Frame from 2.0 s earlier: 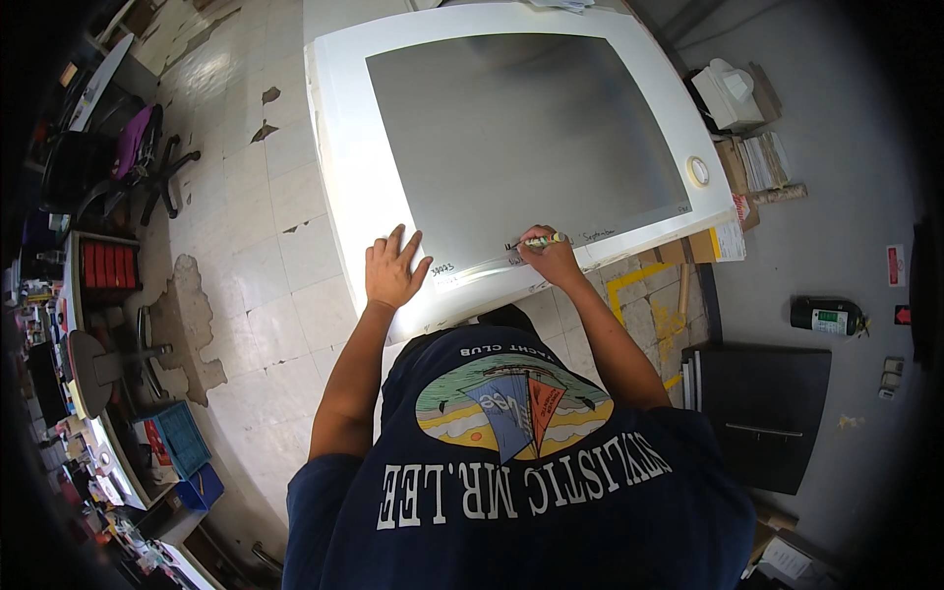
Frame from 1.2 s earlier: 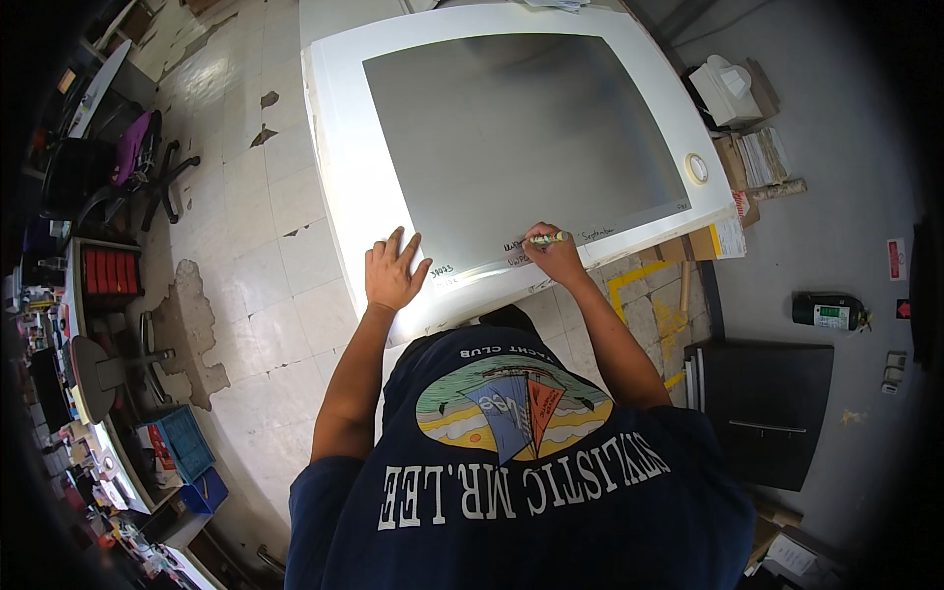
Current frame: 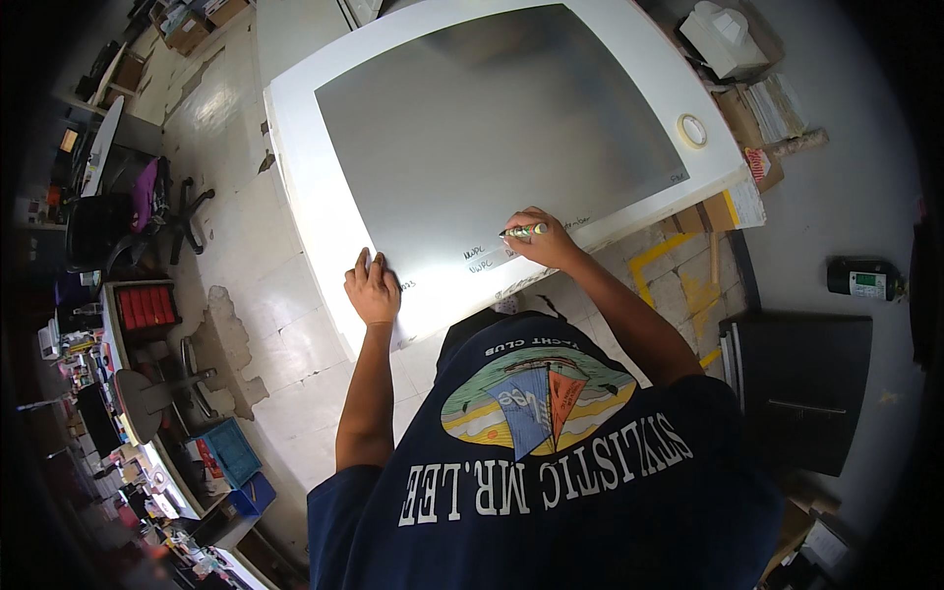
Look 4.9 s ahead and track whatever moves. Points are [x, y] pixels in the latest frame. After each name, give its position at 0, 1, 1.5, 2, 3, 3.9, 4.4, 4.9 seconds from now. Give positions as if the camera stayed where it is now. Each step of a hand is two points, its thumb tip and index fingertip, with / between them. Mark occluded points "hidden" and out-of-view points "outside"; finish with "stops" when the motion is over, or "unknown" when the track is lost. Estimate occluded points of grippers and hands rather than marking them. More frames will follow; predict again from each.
yellow-green patterned marker: [524, 230] [529, 224] [531, 220] [545, 212] [556, 207] [572, 205] stops
right hand: [509, 238]/[512, 231] [514, 236]/[517, 229] [516, 231]/[519, 224] [527, 225]/[532, 219] [541, 219]/[545, 213] [552, 213]/[557, 209] stops

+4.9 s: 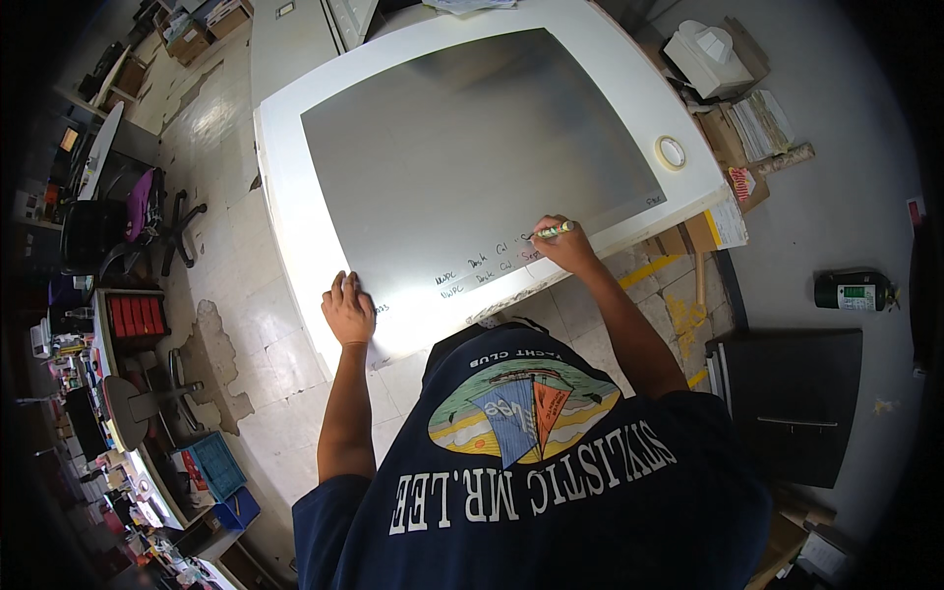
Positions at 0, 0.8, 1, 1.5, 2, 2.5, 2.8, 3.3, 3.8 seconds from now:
yellow-green patterned marker: [552, 230] [557, 228] [559, 226] [563, 223] [565, 221] [568, 218] [572, 218] [576, 217] [584, 214]
right hand: [532, 239]/[537, 234] [541, 237]/[546, 233] [540, 236]/[546, 232] [544, 232]/[550, 231] [547, 230]/[553, 228] [550, 227]/[556, 224] [553, 227]/[558, 225] [558, 226]/[564, 224] [563, 219]/[569, 218]

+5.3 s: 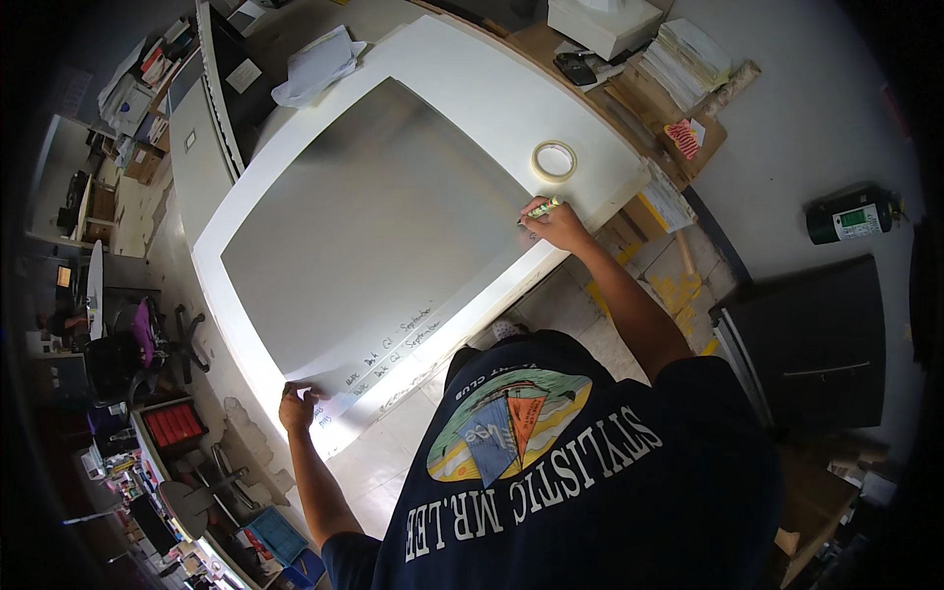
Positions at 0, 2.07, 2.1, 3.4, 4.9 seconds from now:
yellow-green patterned marker: [541, 209] [542, 202] [541, 202] [486, 252] [464, 310]
left hand: [307, 394]/[307, 389] [317, 378]/[298, 389] [317, 378]/[299, 390] [373, 281]/[394, 243] [447, 291]/[484, 285]
right hand: [523, 220]/[525, 216] [528, 214]/[530, 208] [528, 213]/[531, 208] [463, 277]/[464, 267] [471, 347]/[475, 342]

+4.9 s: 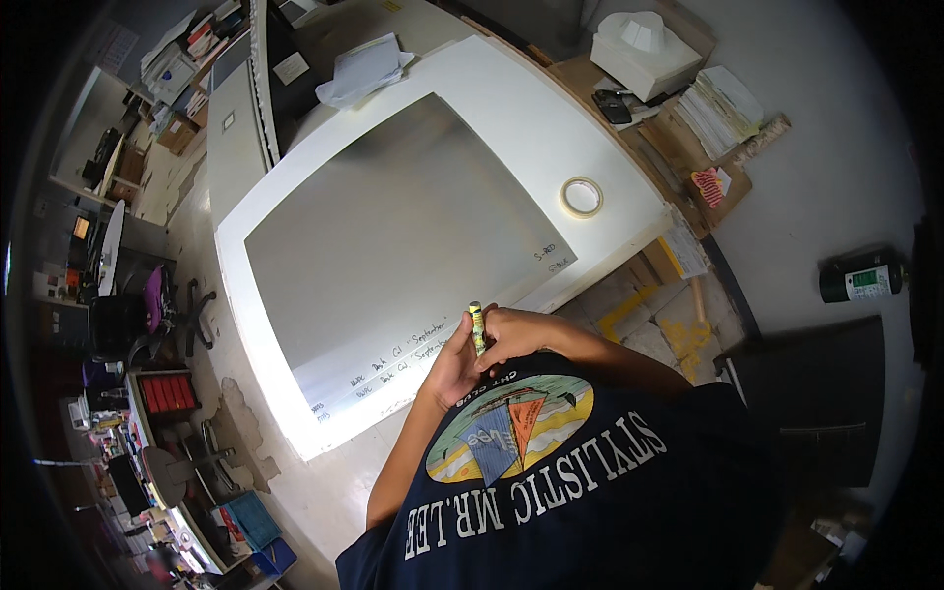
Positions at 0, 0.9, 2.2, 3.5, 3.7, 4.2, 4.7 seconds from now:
yellow-green patterned marker: [478, 330] [599, 174] [568, 181] hidden hidden hidden hidden
left hand: [464, 311]/[500, 309] [461, 352]/[465, 342] [436, 417]/[433, 423] [474, 515]/[484, 515] [493, 527]/[504, 526] [508, 520]/[520, 515] [497, 532]/[510, 527]
right hand: [480, 367]/[483, 362] [585, 182]/[595, 185] [577, 172]/[562, 156] unknown

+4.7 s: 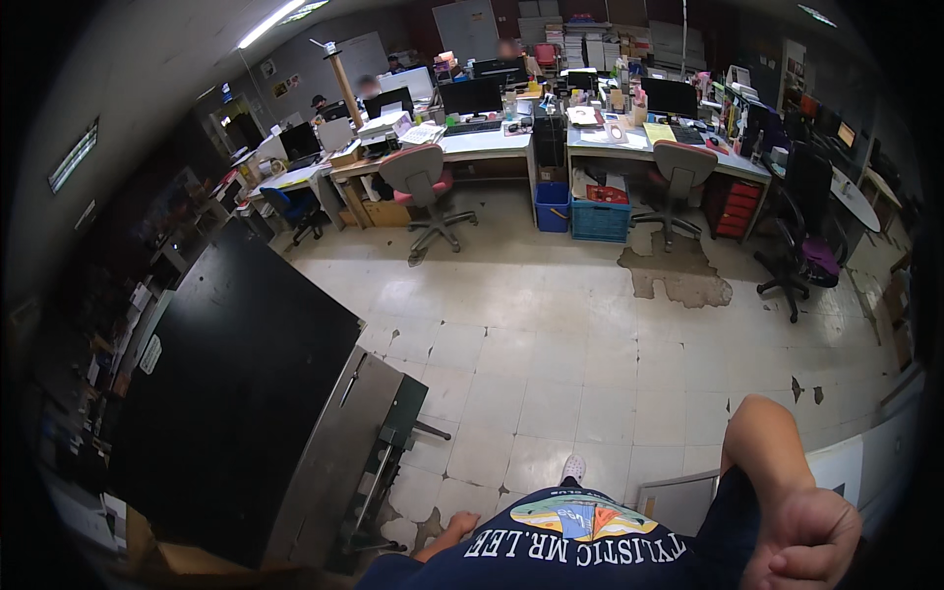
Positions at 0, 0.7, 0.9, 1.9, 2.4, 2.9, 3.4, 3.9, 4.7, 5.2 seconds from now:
left hand: [480, 516]/[471, 521] [493, 477]/[487, 486] [493, 499]/[487, 508] [456, 385]/[452, 393] [460, 400]/[457, 409] [485, 337]/[476, 345] [560, 268]/[553, 272] [573, 266]/[563, 273] [607, 238]/[598, 244] [627, 238]/[616, 240]

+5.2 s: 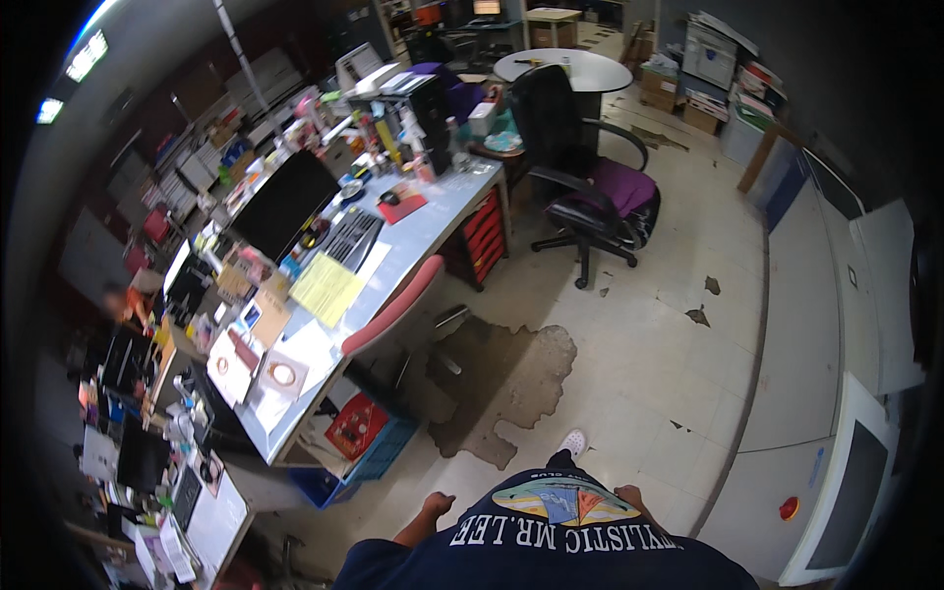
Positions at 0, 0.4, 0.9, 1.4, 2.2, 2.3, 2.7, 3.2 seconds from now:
left hand: [457, 495]/[446, 502] [551, 368]/[540, 368] [518, 400]/[504, 405] [591, 280]/[581, 282] [597, 267]/[588, 272] [610, 250]/[602, 257] [736, 221]/[737, 236] [735, 213]/[724, 222]
right hand: [611, 495]/[612, 498] [654, 443]/[653, 447] [640, 442]/[643, 454] [701, 318]/[701, 322] [671, 373]/[664, 384] [683, 363]/[677, 372] [700, 306]/[700, 313] [678, 262]/[678, 268]

